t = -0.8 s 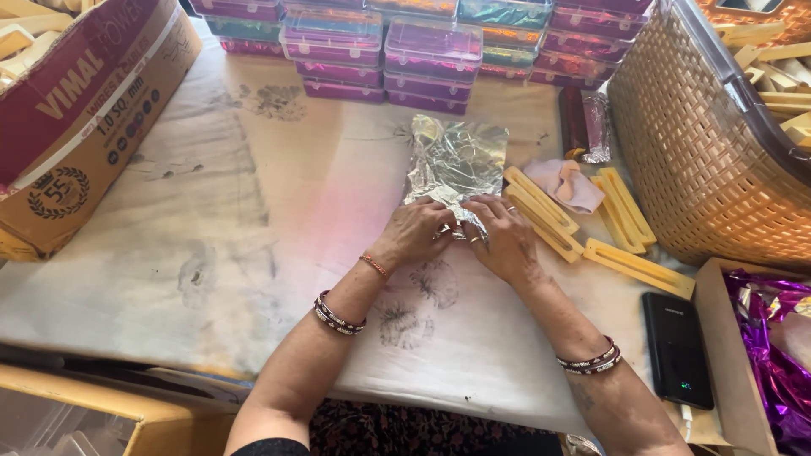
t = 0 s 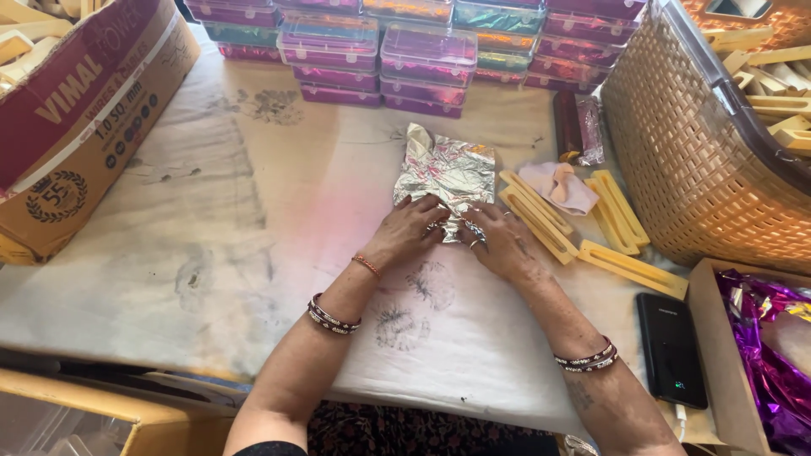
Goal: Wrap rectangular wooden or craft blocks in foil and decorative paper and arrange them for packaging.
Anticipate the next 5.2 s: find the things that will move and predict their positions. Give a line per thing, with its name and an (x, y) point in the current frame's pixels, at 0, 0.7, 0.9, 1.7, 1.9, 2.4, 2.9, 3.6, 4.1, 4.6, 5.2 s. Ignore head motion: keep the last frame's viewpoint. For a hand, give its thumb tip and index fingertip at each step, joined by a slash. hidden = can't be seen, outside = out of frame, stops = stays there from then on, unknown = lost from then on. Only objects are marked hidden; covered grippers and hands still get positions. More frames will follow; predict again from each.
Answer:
bunch of pale yellow slotted blocks: (537, 217) (530, 207) (526, 207) (529, 206) (530, 204) (512, 209) (511, 208) (555, 185) (572, 181) (560, 180) (468, 211)
left hand: (440, 230)/(445, 212) (442, 234)/(446, 216) (441, 233)/(445, 216) (439, 233)/(445, 216) (439, 232)/(445, 216) (439, 233)/(443, 217) (440, 233)/(444, 216) (441, 232)/(445, 214) (442, 232)/(446, 215) (441, 234)/(446, 217) (444, 234)/(434, 170)
right hand: (463, 235)/(466, 214) (521, 209)/(531, 194) (532, 206)/(533, 194) (538, 204)/(542, 194) (546, 203)/(549, 194) (504, 223)/(523, 207) (501, 223)/(526, 188) (523, 197)/(554, 171) (535, 193)/(552, 181) (520, 198)/(535, 190) (479, 223)/(496, 203)

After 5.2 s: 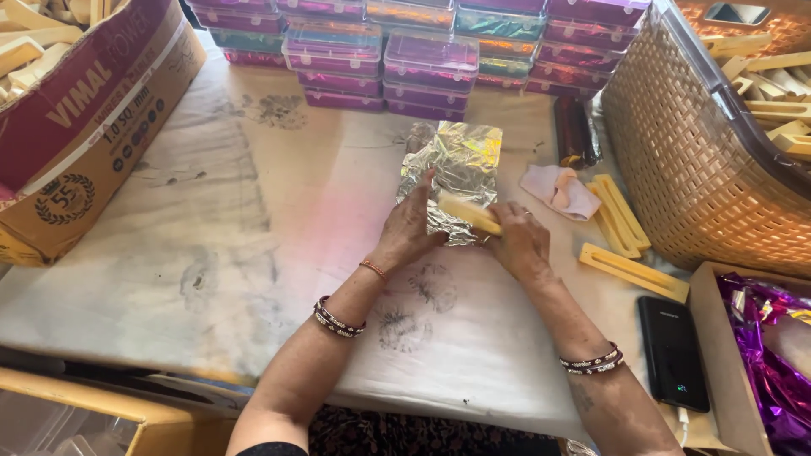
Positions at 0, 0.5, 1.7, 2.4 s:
left hand: (446, 236)/(436, 173) (445, 236)/(447, 202) (437, 236)/(430, 212) (450, 232)/(425, 194)
right hand: (481, 225)/(497, 206) (469, 240)/(472, 212) (483, 224)/(486, 204) (488, 227)/(483, 206)

